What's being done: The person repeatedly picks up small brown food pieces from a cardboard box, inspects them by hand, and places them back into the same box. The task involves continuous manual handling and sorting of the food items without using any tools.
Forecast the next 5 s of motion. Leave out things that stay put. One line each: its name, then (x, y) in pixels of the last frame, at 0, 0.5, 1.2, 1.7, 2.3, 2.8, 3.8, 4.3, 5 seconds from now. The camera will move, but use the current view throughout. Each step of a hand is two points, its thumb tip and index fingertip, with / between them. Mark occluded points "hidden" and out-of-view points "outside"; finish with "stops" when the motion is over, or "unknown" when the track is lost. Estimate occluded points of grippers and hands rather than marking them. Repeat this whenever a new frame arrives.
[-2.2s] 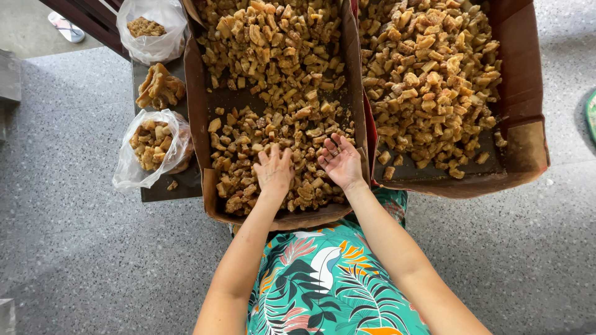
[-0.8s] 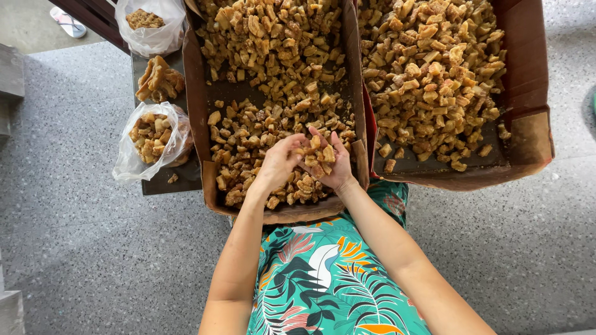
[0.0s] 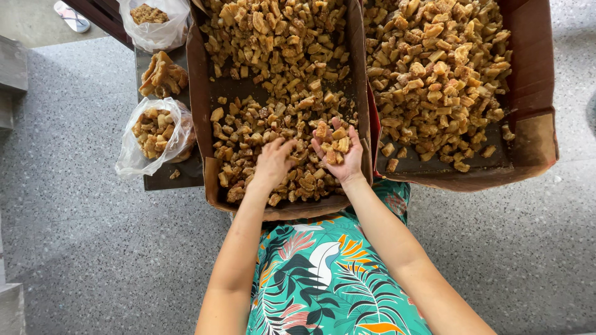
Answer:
handful of brown food pieces: (333, 142) (326, 146) (322, 154) (323, 149) (324, 146) (317, 150) (324, 146) (362, 136) hidden
left hand: (289, 162)/(293, 143) (288, 142)/(288, 142) (311, 134)/(307, 127) (269, 136)/(267, 128) (280, 155)/(283, 146) (306, 143)/(309, 134) (317, 203)/(309, 167) (311, 198)/(308, 171) (303, 200)/(306, 172)
right hand: (351, 126)/(336, 119) (347, 127)/(326, 121) (336, 130)/(312, 129) (335, 132)/(321, 127) (345, 126)/(324, 121) (340, 128)/(311, 127) (342, 129)/(323, 121) (387, 115)/(368, 113) (441, 75)/(427, 82)

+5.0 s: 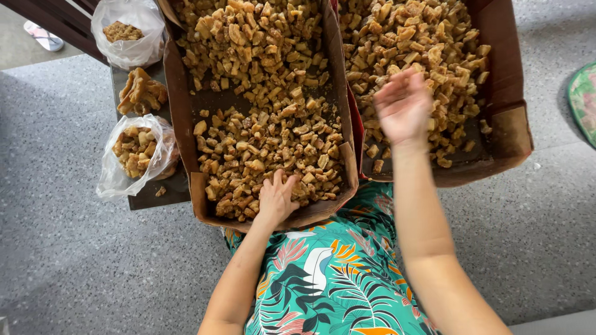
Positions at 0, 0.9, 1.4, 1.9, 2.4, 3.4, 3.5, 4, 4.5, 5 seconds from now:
handful of brown food pieces: hidden (307, 166) (305, 161) (303, 159) (311, 151) (306, 158) (310, 155) (315, 150) (438, 92) hidden
left hand: (294, 205)/(295, 177) (291, 162)/(284, 148) (281, 149)/(277, 141) (285, 147)/(285, 133) (287, 132)/(281, 120) (287, 141)/(281, 136) (286, 142)/(282, 136) (268, 150)/(268, 139) (272, 137)/(281, 125) (281, 146)/(286, 143)
right hand: (419, 75)/(406, 82) (320, 133)/(298, 137) (315, 134)/(290, 138) (317, 132)/(287, 138) (325, 134)/(312, 135) (310, 142)/(301, 141) (318, 137)/(306, 138) (323, 133)/(313, 134) (429, 85)/(441, 73) (329, 124)/(323, 119)

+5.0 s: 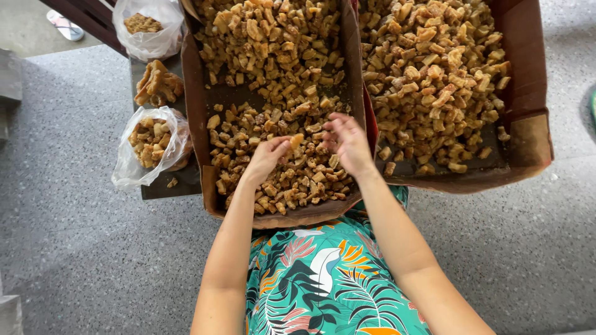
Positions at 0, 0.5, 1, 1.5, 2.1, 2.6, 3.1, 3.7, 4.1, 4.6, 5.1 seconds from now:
handful of brown food pieces: (296, 140) (297, 152) (297, 151) (308, 158) (336, 151) (318, 162) (321, 161) (325, 158) (333, 157) (324, 155) (315, 160)
left hand: (287, 143)/(292, 140) (290, 162)/(290, 145) (295, 159)/(290, 147) (281, 150)/(293, 152) (312, 132)/(320, 118) (298, 140)/(306, 143) (268, 137)/(274, 135) (300, 152)/(300, 143) (294, 112)/(295, 100) (307, 131)/(310, 125) (308, 149)/(303, 144)
right hand: (337, 122)/(331, 118) (312, 146)/(303, 144) (308, 148)/(300, 143) (314, 144)/(302, 142) (354, 131)/(341, 136) (336, 135)/(315, 136) (326, 138)/(309, 144) (336, 133)/(318, 131) (340, 134)/(326, 135) (334, 134)/(319, 132) (314, 145)/(306, 141)

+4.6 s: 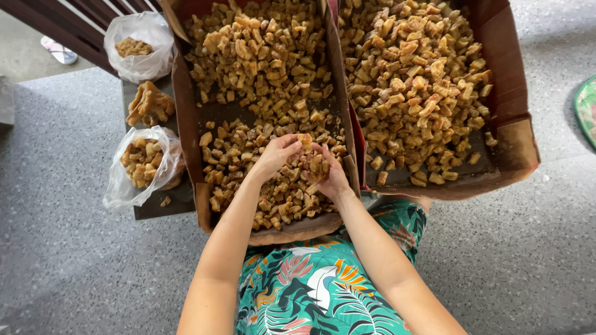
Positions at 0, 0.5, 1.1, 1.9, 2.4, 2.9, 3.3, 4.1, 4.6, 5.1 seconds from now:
handful of brown food pieces: (318, 167) (309, 172) (309, 169) (334, 152) (311, 163) (310, 168) (309, 168) (328, 149) hidden hidden
left hand: (300, 143)/(304, 137) (302, 161)/(297, 156) (303, 170)/(301, 158) (311, 208)/(303, 185) (292, 172)/(292, 161) (299, 170)/(305, 155) (300, 163)/(305, 148) (293, 215)/(276, 178) (294, 206)/(284, 180) (299, 203)/(290, 177)
right hand: (327, 146)/(313, 144) (307, 157)/(300, 153) (322, 146)/(302, 148) (349, 136)/(337, 131) (331, 143)/(313, 141) (333, 145)/(304, 142) (330, 147)/(305, 145) (345, 130)/(326, 130) (397, 72)/(372, 73) (331, 144)/(319, 145)

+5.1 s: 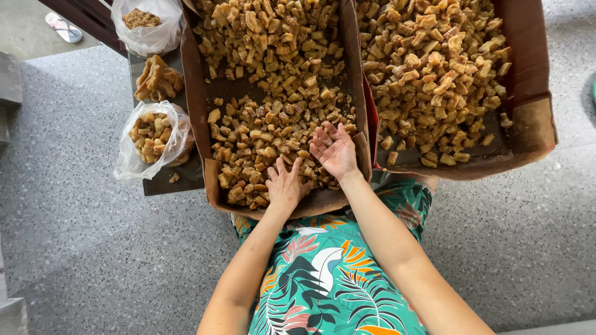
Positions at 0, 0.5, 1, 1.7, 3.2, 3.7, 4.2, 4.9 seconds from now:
left hand: (308, 186)/(299, 160) (316, 208)/(306, 186) (300, 147)/(301, 143) (308, 126)/(314, 121) (295, 148)/(304, 135) (290, 148)/(290, 141) (319, 163)/(319, 153) (301, 141)/(297, 130)
right hand: (342, 126)/(329, 127) (338, 128)/(328, 128) (338, 127)/(318, 127) (337, 125)/(308, 127) (329, 129)/(305, 131) (338, 126)/(320, 126) (341, 125)/(324, 126) (314, 144)/(306, 136)

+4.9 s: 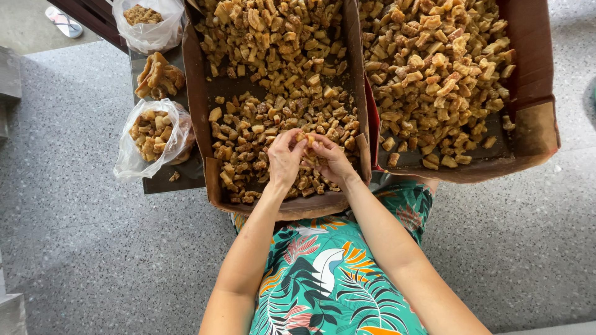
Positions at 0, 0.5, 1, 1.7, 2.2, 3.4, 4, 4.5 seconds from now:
handful of brown food pieces: (316, 154) (322, 146) (334, 138) (313, 157) (313, 151) hidden hidden hidden
small brown food piece: hidden hidden hidden hidden hidden hidden (294, 160) (230, 138)
left hand: (303, 140)/(300, 129) (296, 148)/(295, 125) (279, 177)/(276, 166) (303, 147)/(300, 142) (293, 136)/(298, 135) (285, 170)/(276, 161) (288, 161)/(295, 160) (226, 143)/(232, 140)
right hand: (316, 143)/(308, 135) (335, 127)/(321, 123) (347, 122)/(332, 118) (315, 143)/(302, 142) (316, 144)/(308, 135) (476, 70)/(496, 60) (324, 135)/(315, 136) (317, 149)/(305, 143)

